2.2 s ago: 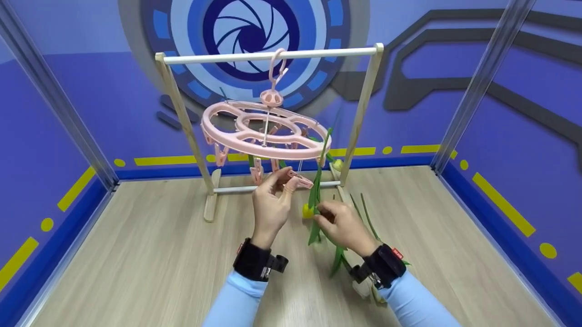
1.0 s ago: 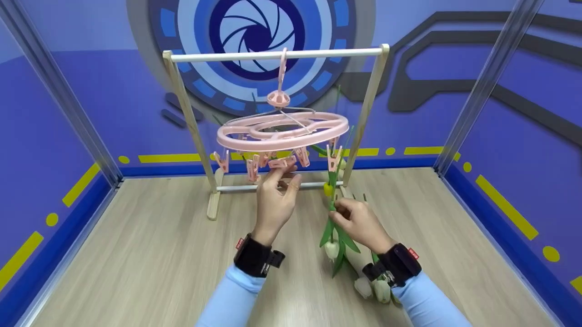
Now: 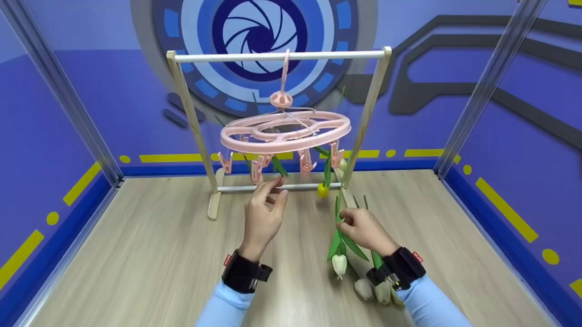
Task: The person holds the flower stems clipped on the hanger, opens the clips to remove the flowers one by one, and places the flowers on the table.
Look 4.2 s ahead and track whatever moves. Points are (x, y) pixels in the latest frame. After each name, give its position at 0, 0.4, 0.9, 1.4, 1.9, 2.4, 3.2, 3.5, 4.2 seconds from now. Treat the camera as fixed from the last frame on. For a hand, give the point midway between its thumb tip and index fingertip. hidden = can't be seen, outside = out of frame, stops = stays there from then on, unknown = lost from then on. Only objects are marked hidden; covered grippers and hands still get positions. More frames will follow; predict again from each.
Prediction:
white tulip with green leaves: (338, 230) (338, 234) (337, 241) (329, 247) (322, 250) (318, 251) stops
left hand: (289, 188) (286, 194) (283, 203) (282, 208) (282, 211) (282, 211) (283, 212) (282, 211) (256, 193)
right hand: (340, 226) (341, 231) (341, 235) (334, 242) (327, 246) (323, 250) (329, 249) (332, 244) (328, 216)

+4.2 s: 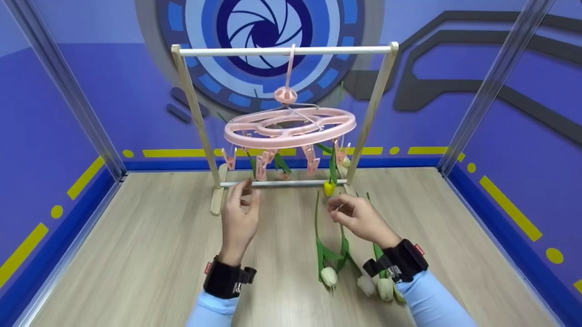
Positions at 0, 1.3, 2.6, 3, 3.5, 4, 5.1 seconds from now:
pink round clip hanger: (290, 126) (294, 127) (299, 127) (297, 127) (298, 127) (300, 127) (308, 129)
pale pink and cream tulip: (253, 163) (253, 163) (253, 163) (242, 186) (261, 203) (262, 212) (274, 224)
left hand: (259, 189) (249, 157) (282, 193) (249, 184) (263, 186) (267, 192) (285, 209)
right hand: (332, 213) (324, 185) (304, 182) (303, 182) (304, 184) (293, 195) (282, 188)

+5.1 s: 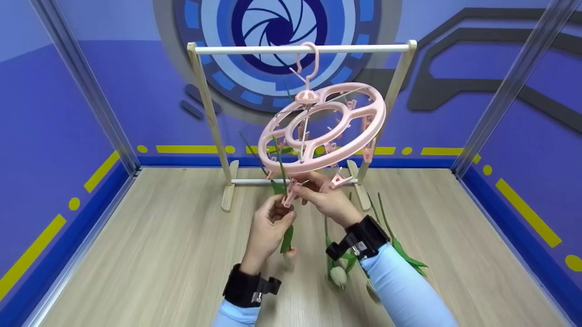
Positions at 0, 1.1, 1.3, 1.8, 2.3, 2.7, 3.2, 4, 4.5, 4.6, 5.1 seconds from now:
left hand: (297, 208) (297, 222) stops
right hand: (294, 186) (304, 186) stops

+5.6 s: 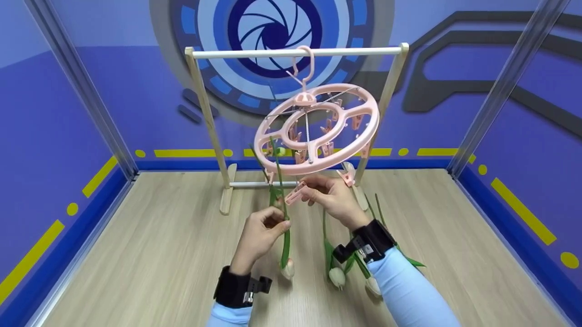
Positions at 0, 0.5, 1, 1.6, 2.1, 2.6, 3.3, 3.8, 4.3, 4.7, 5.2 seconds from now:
pale pink and cream tulip: (286, 227) (288, 227) (289, 226) (283, 222) (282, 223) (286, 226) (299, 232) (303, 237) (307, 242) stops
left hand: (293, 225) (293, 224) (292, 223) (286, 218) (283, 218) (286, 222) (297, 230) (301, 234) (307, 238) (311, 239) (305, 234)
right hand: (303, 190) (305, 188) (306, 187) (312, 190) (325, 199) (340, 206) (345, 216) (345, 220) stops

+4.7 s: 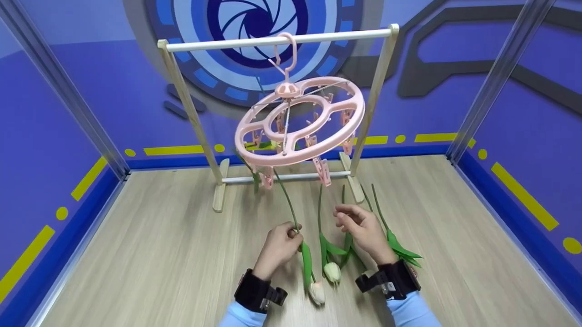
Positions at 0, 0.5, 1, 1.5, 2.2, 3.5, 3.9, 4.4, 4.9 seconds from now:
left hand: (304, 235) (299, 229) (296, 231) (296, 235) (299, 238) (282, 219) (262, 203) (249, 180) (254, 171)
right hand: (340, 215) (338, 216) (335, 219) (331, 223) (331, 224) (330, 218) (327, 210) (320, 206) (311, 205)

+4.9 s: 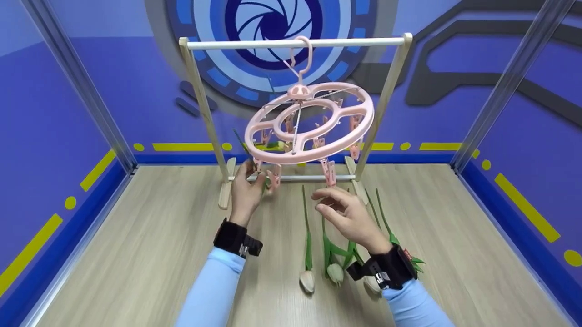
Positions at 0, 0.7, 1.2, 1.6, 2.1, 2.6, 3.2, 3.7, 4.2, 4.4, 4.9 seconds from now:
peach tulip with green leaves: (264, 180) (271, 193) (276, 201) (279, 208) (285, 212) (290, 215) (283, 217) stops
left hand: (263, 170) (271, 177) (278, 185) (283, 194) (290, 198) (292, 199) (288, 200) stops
right hand: (318, 205) (317, 201) (317, 200) (315, 198) (308, 190) (297, 185) (299, 186) stops

